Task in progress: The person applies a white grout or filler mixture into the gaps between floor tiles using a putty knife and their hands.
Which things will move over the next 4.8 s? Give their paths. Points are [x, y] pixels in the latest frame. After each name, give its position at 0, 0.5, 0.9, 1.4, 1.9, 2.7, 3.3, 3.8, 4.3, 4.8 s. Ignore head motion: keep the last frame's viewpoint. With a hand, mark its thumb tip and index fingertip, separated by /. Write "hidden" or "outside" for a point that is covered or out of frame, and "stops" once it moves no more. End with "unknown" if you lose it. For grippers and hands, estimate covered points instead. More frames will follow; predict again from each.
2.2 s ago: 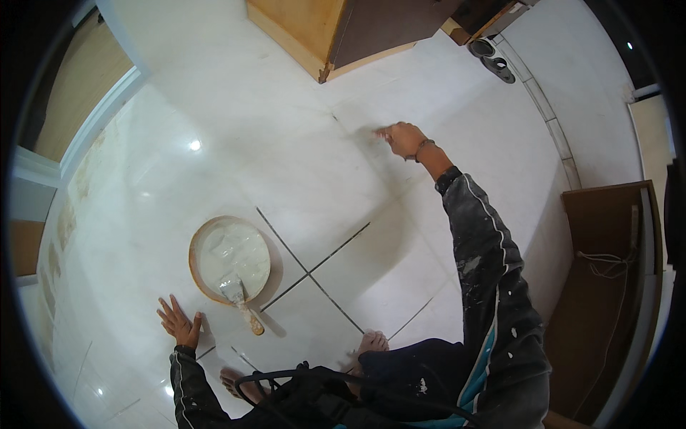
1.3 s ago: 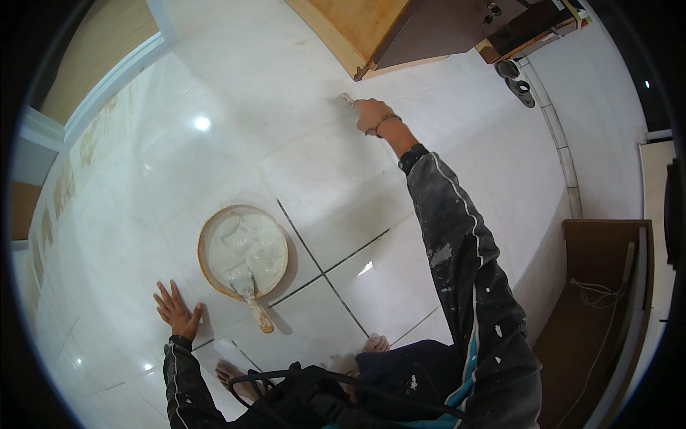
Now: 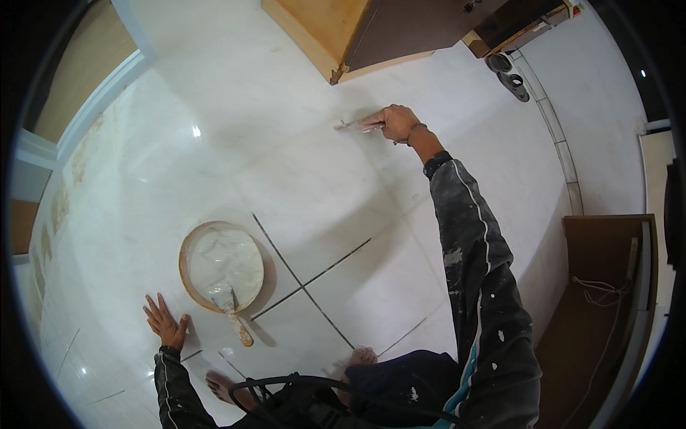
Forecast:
pink plastic scraper: [359, 125] [358, 120] [361, 134] [352, 110] [368, 133] [352, 128] [344, 142] [355, 120] [377, 135] [360, 154]
right hand: [387, 127]/[364, 124] [386, 134]/[363, 120] [376, 144]/[355, 131] [379, 120]/[353, 110] [398, 131]/[371, 128] [370, 140]/[353, 122] [365, 153]/[346, 143] [379, 133]/[353, 117] [400, 141]/[372, 136] [391, 158]/[368, 150]

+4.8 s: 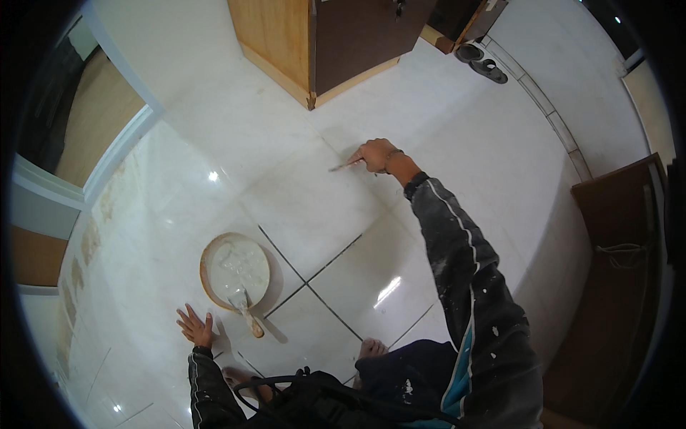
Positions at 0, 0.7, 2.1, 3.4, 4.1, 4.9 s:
pink plastic scraper: [345, 164] [368, 159] [336, 162] [342, 129] [330, 131] [344, 148]
right hand: [372, 162]/[352, 159] [372, 159]/[372, 155] [358, 167]/[335, 161] [361, 130]/[351, 125] [345, 131]/[330, 130] [361, 146]/[348, 144]

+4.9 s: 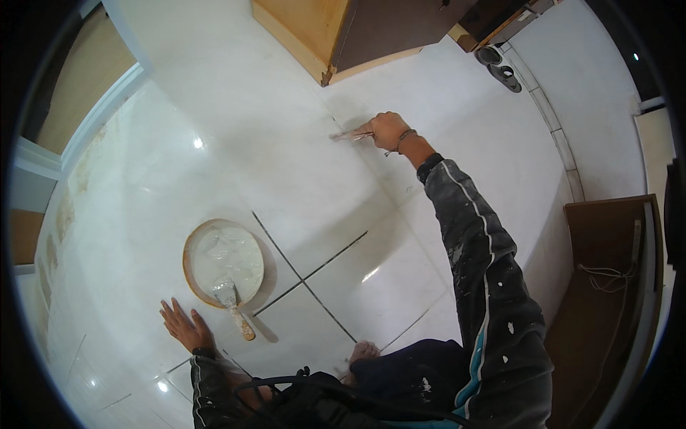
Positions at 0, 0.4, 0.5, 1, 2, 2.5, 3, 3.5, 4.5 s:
putty knife with wooden handle: [234, 309] [234, 309] [234, 309] [234, 309] [215, 315] [200, 329] [210, 295] [207, 291] [196, 292]
pink plastic scraper: [353, 134] [350, 130] [348, 145] [366, 152] [239, 308] [252, 279] [247, 278] [251, 281] [328, 117]
left hand: [191, 312]/[171, 299] [192, 312]/[171, 300] [190, 313]/[170, 301] [204, 306]/[210, 311] [218, 326]/[230, 316] [208, 352]/[213, 336] [219, 327]/[202, 299] [198, 333]/[199, 297] [176, 308]/[179, 306]
right hand: [373, 135]/[357, 131] [374, 136]/[358, 129] [377, 152]/[359, 147] [374, 155]/[375, 150] [269, 316]/[239, 315] [267, 270]/[248, 256] [259, 269]/[252, 260] [260, 273]/[252, 262] [345, 132]/[324, 119]

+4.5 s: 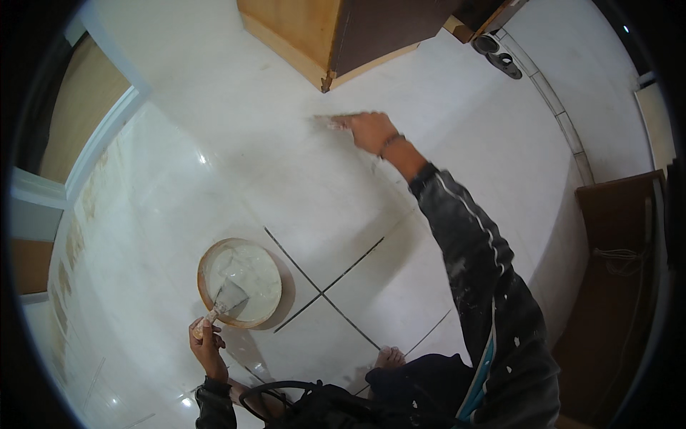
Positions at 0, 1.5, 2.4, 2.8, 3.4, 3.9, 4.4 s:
putty knife with wooden handle: [220, 307] [234, 278] [264, 317] [288, 318] [287, 373] [261, 358] [236, 336]
pink plastic scraper: [333, 121] [409, 299] [384, 373] [378, 369] [341, 373] [350, 382] [355, 363]
left hand: [202, 325]/[205, 322] [233, 299]/[223, 292] [256, 328]/[255, 318] [284, 333]/[282, 327] [289, 389]/[289, 376] [257, 375]/[267, 365] [231, 346]/[232, 343]
right hand: [351, 135]/[329, 124] [410, 316]/[412, 299] [384, 379]/[385, 375] [381, 376]/[382, 372] [353, 374]/[349, 362] [368, 384]/[359, 368] [367, 368]/[362, 352]

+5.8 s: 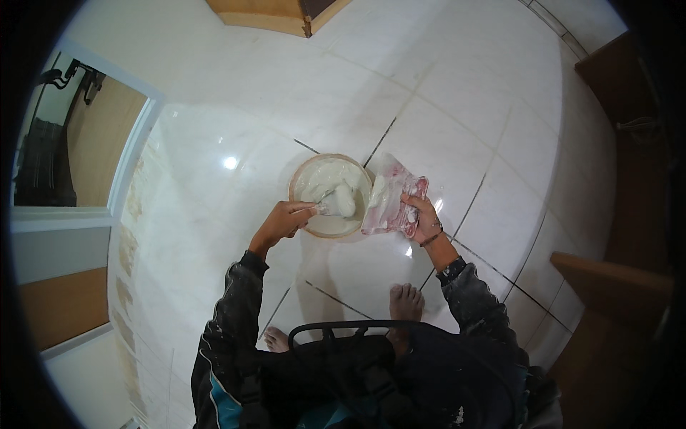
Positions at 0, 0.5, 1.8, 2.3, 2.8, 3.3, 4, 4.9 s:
round orange bowl of grout: [330, 194] [330, 194] [336, 195] [243, 231] [199, 281] [206, 282] stops
putty knife with wooden handle: [324, 206] [348, 204] [305, 204] [222, 247] [199, 307] [206, 307] stops
pink plastic scraper: [393, 197] [380, 202] [437, 137] [420, 111] [401, 139] [391, 123] [340, 197] [346, 164]
left hand: [313, 212]/[316, 211] [336, 216]/[338, 199] [309, 223]/[304, 217] [226, 259]/[230, 255] [201, 307]/[210, 304] [271, 299]/[274, 296] [289, 334]/[292, 329] [291, 345]/[292, 339]
right hand: [403, 196]/[395, 187] [394, 196]/[377, 186] [446, 134]/[441, 130] [423, 108]/[419, 104] [416, 142]/[399, 140] [406, 129]/[388, 122] [363, 211]/[353, 205] [340, 163]/[342, 160]

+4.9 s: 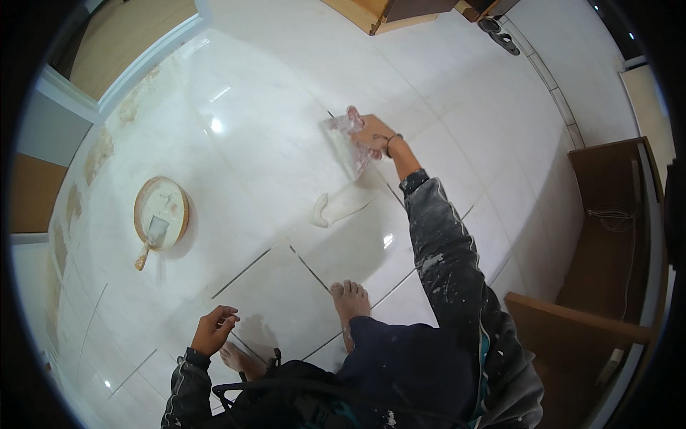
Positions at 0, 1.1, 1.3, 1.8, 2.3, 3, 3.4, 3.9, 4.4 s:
pink plastic scraper: [350, 144] [318, 110] [342, 146] [369, 140] [325, 149] [324, 124] [364, 172] [340, 116] [332, 102]
left hand: [231, 320]/[233, 314] [226, 321]/[227, 314] [229, 316]/[230, 309] [236, 306]/[237, 299] [237, 316]/[239, 308] [201, 324]/[201, 316] [170, 330]/[170, 323] [171, 382]/[170, 375] [198, 409]/[199, 402]
right hand: [346, 140]/[347, 139] [341, 109]/[323, 107] [363, 141]/[348, 140] [390, 152]/[374, 140] [311, 153]/[308, 137] [353, 120]/[329, 121] [379, 178]/[360, 177] [326, 124]/[330, 104] [345, 115]/[326, 96]

